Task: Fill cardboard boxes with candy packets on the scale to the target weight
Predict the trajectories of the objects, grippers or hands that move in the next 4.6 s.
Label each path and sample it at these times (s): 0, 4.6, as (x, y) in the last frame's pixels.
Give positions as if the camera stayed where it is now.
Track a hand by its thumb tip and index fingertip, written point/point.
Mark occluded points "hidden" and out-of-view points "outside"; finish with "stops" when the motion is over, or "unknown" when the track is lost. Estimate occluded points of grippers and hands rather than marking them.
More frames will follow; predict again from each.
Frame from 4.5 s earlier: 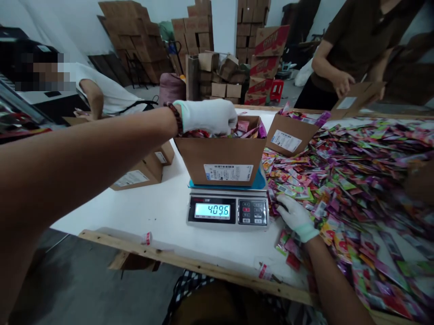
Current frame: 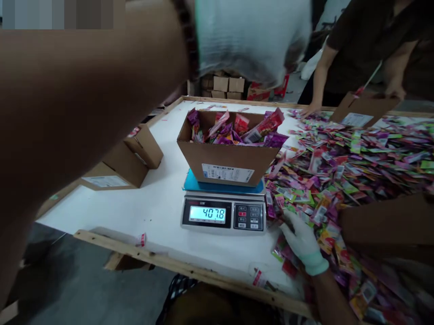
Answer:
left hand: (271, 71)/(275, 69) (338, 42)/(319, 49)
right hand: (280, 221)/(279, 212) (292, 215)/(290, 207)

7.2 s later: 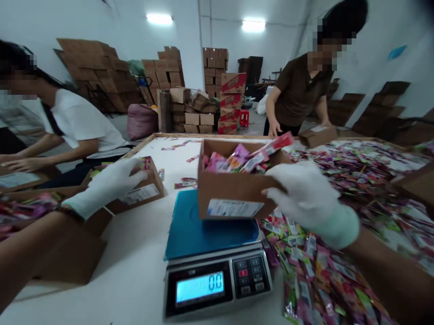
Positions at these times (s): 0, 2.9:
cardboard box of candy: (241, 183) (225, 197)
left hand: (144, 172)/(141, 173) outside
right hand: (269, 182)/(276, 182) (293, 221)/(290, 208)

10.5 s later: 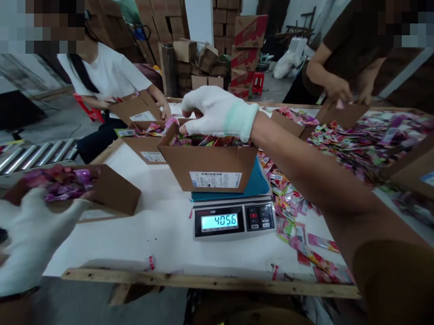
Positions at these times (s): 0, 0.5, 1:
cardboard box of candy: hidden (96, 160) (137, 165)
right hand: (183, 130)/(188, 123) (193, 122)/(190, 126) (196, 66)/(191, 68)

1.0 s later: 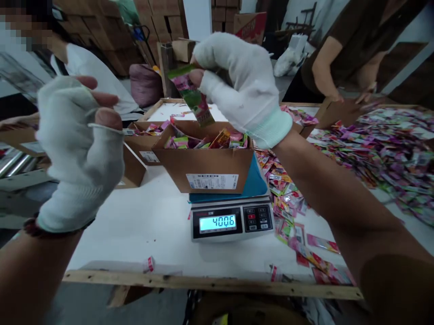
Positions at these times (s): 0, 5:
right hand: (188, 70)/(183, 71) (328, 138)/(310, 132)

